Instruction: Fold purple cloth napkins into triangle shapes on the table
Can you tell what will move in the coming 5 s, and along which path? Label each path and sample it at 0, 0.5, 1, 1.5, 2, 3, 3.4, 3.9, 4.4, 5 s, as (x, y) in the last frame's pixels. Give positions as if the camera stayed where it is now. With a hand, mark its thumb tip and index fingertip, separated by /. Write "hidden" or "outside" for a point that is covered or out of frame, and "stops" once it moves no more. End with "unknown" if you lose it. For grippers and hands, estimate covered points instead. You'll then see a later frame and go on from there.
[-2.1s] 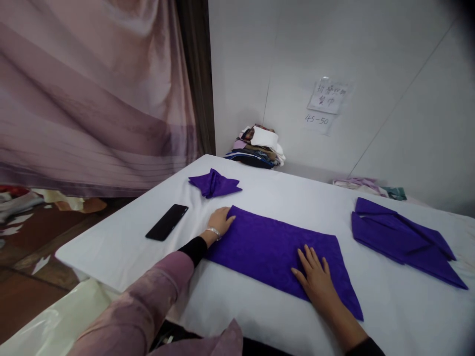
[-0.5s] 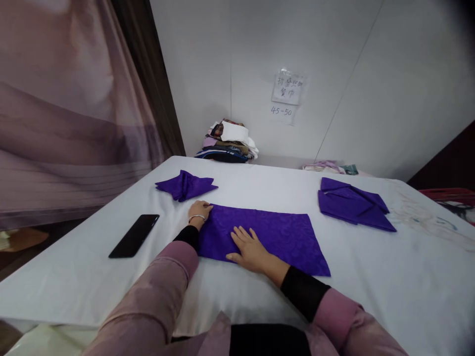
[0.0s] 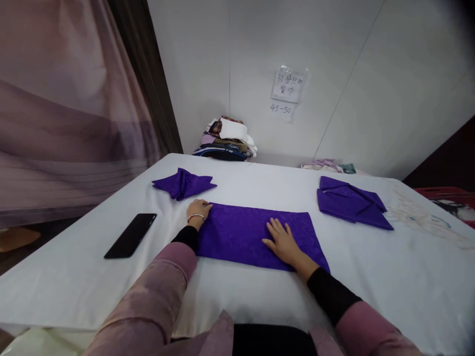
purple cloth napkin: (257, 235) (261, 235) (261, 235) (261, 235) (261, 235) (261, 235) (259, 232) (262, 221) stops
left hand: (211, 205)/(209, 205) (239, 226)/(238, 215) (254, 256)/(253, 234) (252, 259)/(251, 235) (210, 226)/(202, 215) (222, 209)/(216, 204) (219, 204)/(213, 203) (218, 195)/(217, 192) (244, 221)/(241, 210) (250, 225)/(248, 215)
right hand: (264, 240)/(267, 224) (255, 244)/(257, 227) (301, 259)/(303, 243) (261, 277)/(259, 253) (263, 279)/(260, 256) (317, 239)/(318, 229) (306, 220)/(311, 208) (309, 207)/(311, 195) (268, 233)/(267, 220) (301, 243)/(303, 229)

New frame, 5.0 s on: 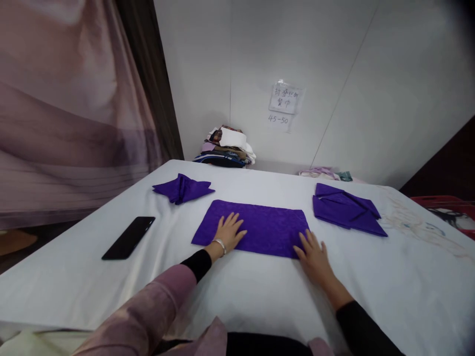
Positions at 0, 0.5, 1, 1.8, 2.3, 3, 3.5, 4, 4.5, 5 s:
purple cloth napkin: (257, 227) (257, 227) (257, 227) (275, 229) (283, 228) stops
left hand: (245, 230)/(243, 220) (222, 231)/(214, 221) (204, 229)/(196, 221) (263, 208)/(259, 208) (279, 239)/(279, 233) (275, 252)/(274, 232) (275, 258)/(275, 234) (271, 218)/(267, 208) (270, 218)/(264, 207) (280, 248)/(275, 231)
right hand: (295, 248)/(297, 235) (280, 246)/(281, 233) (293, 245)/(295, 232) (280, 229)/(275, 222) (297, 230)/(292, 224) (307, 232)/(311, 222) (309, 230)/(309, 219) (280, 246)/(279, 232) (279, 244)/(279, 231) (285, 245)/(286, 230)

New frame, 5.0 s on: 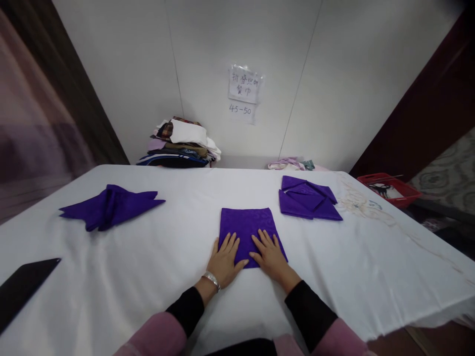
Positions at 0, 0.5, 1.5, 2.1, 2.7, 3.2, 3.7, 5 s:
purple cloth napkin: (249, 234) (249, 234) (247, 236) (245, 244) (245, 247) (242, 252) (242, 252) (235, 247)
left hand: (246, 259)/(241, 239) (243, 264)/(240, 240) (223, 271)/(227, 263) (206, 269)/(212, 270) (224, 267)/(225, 245) (226, 268)/(222, 248) (225, 266)/(221, 247) (205, 266)/(216, 262)
right hand: (251, 254)/(252, 236) (300, 251)/(297, 240) (286, 266)/(274, 259) (278, 277)/(267, 276) (206, 271)/(202, 247) (214, 231)/(213, 218) (228, 237)/(229, 218) (268, 234)/(266, 229)

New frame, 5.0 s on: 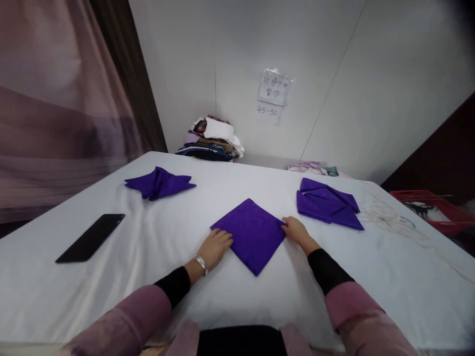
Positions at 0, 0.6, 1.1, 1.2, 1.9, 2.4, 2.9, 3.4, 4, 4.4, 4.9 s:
purple cloth napkin: (251, 232) (245, 235) (245, 235) (245, 235) (244, 232) (245, 231) (244, 245) (239, 254) (237, 244) stops
left hand: (225, 242)/(233, 242) (224, 230)/(221, 216) (228, 229)/(219, 217) (228, 229)/(219, 217) (233, 234)/(229, 223) (241, 264)/(243, 258) (250, 299)/(257, 267) (251, 274)/(255, 278) (215, 257)/(213, 242) (204, 267)/(204, 251) (203, 266)/(204, 258)
right hand: (282, 228)/(280, 224) (221, 230)/(220, 216) (243, 207)/(246, 199) (250, 203)/(253, 197) (279, 232)/(280, 232) (275, 239)/(281, 241) (269, 272)/(274, 275) (270, 274)/(270, 245) (249, 228)/(246, 218) stops

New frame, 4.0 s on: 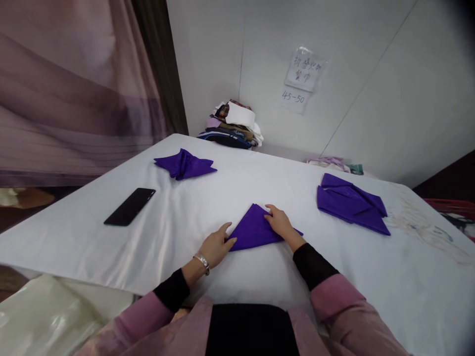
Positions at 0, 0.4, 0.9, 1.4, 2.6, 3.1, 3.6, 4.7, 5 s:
purple cloth napkin: (255, 229) (254, 229) (254, 229) (254, 229) (258, 227) (262, 225) stops
left hand: (234, 238)/(232, 224) (225, 245)/(225, 231) (224, 245)/(224, 238) (224, 246)/(223, 250) (256, 240)/(253, 222) (256, 238)/(253, 221) unknown
right hand: (266, 216)/(264, 206) (266, 216)/(263, 206) (266, 215)/(261, 206) (265, 214)/(261, 206) (264, 215)/(263, 203) (285, 221)/(285, 210) (290, 217)/(290, 209) (293, 230)/(293, 218) (292, 228)/(292, 226)

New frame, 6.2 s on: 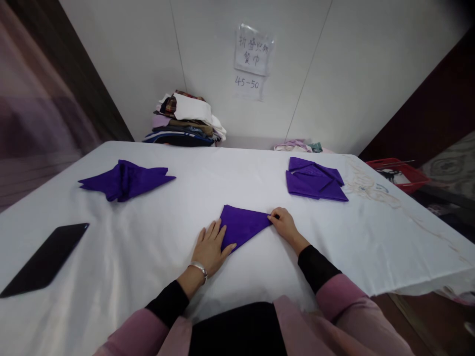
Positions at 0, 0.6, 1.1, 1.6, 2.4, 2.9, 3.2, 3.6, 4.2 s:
purple cloth napkin: (240, 224) (238, 225) (240, 226) (241, 224) (241, 223) (241, 224) (240, 224) (237, 226) (232, 233)
left hand: (234, 243)/(226, 226) (236, 246)/(231, 228) (233, 246)/(230, 228) (235, 244)/(230, 227) (233, 243)/(228, 227) (233, 243)/(229, 227) (233, 244)/(228, 227) (233, 244)/(229, 228) (200, 263)/(202, 259)
right hand: (270, 216)/(272, 219) (265, 219)/(263, 215) (232, 250)/(229, 225) (284, 214)/(282, 206) (277, 217)/(276, 219) (277, 215)/(276, 218) (274, 217)/(273, 213) (240, 249)/(236, 226) (246, 243)/(242, 223)

